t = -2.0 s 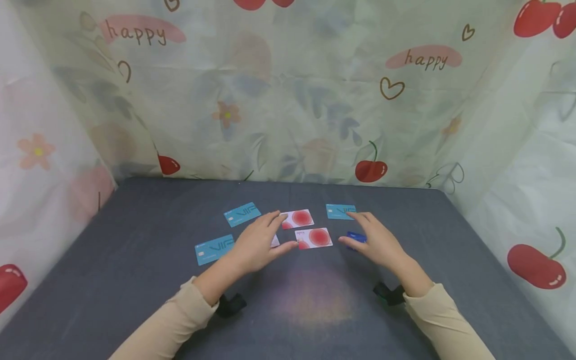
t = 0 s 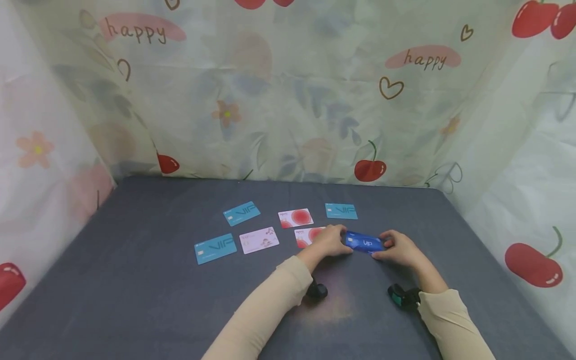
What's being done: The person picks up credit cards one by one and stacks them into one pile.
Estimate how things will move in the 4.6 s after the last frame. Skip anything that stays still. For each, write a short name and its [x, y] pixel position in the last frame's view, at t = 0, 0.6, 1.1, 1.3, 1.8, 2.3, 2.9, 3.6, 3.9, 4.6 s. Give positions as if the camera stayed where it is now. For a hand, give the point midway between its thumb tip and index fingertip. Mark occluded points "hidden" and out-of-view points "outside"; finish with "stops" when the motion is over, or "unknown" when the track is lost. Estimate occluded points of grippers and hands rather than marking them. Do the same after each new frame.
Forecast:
dark blue VIP card: [364, 242] [364, 241] [364, 241] [364, 242] [363, 242] [355, 239] [346, 237] [324, 238] [316, 240] [300, 244]
left hand: [347, 238] [347, 236] [348, 236] [348, 236] [346, 236] [341, 233] [331, 231] [309, 234] [300, 238] [284, 242]
right hand: [373, 244] [373, 245] [373, 245] [373, 244] [372, 243] [366, 239] [357, 236] [338, 237] [330, 238] [315, 243]

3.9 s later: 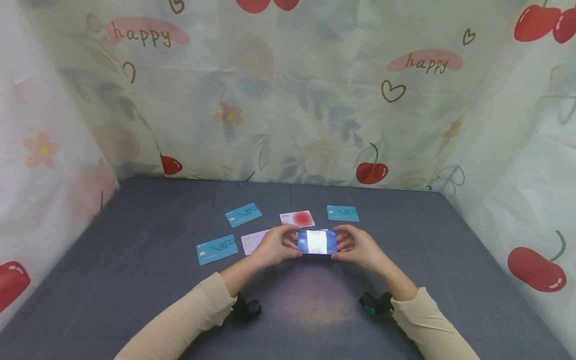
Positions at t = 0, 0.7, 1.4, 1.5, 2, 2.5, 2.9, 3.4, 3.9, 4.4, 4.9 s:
dark blue VIP card: [317, 242] [301, 246] [291, 253] [290, 254] [288, 262] [288, 266] stops
left hand: [301, 239] [285, 243] [276, 250] [275, 252] [272, 258] [273, 263] [274, 264] [274, 264] [274, 264] [274, 260] [282, 250]
right hand: [331, 240] [316, 244] [307, 251] [307, 253] [302, 258] [303, 263] [304, 264] [304, 265] [303, 265] [305, 262] [308, 252]

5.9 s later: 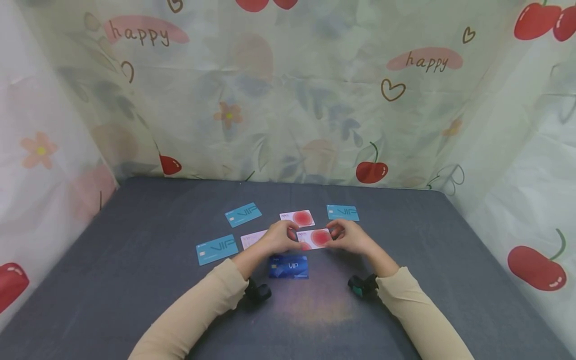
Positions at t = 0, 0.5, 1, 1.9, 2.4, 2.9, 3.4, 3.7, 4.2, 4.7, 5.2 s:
left hand: [302, 237] [303, 240] [302, 240] [302, 239] [302, 235] [302, 226] [302, 225] [300, 225] [297, 225] [293, 228] [291, 229]

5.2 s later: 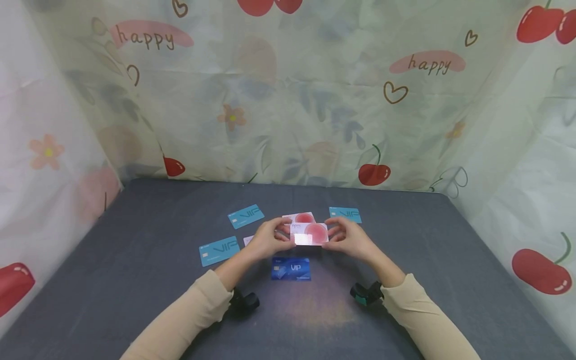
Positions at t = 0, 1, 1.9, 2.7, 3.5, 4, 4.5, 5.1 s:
pink card with red circle: [309, 234] [300, 240] [294, 245] [292, 251] [291, 258] [291, 261] stops
left hand: [293, 231] [284, 238] [279, 242] [276, 248] [275, 254] [275, 257] stops
right hand: [322, 232] [315, 238] [309, 243] [308, 249] [307, 256] [307, 258] stops

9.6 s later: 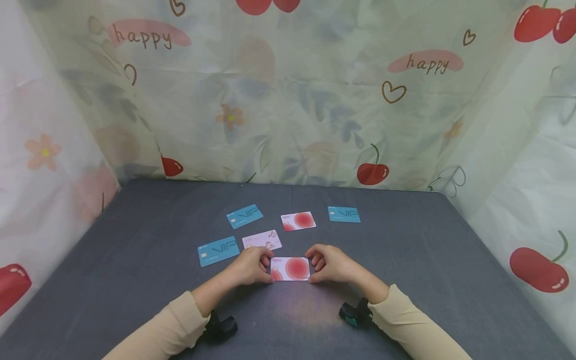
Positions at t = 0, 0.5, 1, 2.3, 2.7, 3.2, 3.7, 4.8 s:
left hand: [276, 265] [276, 265] [276, 258] [309, 228] [316, 220] [323, 217] [328, 215] [332, 216]
right hand: [306, 266] [306, 265] [307, 261] [338, 229] [345, 225] [354, 219] stops

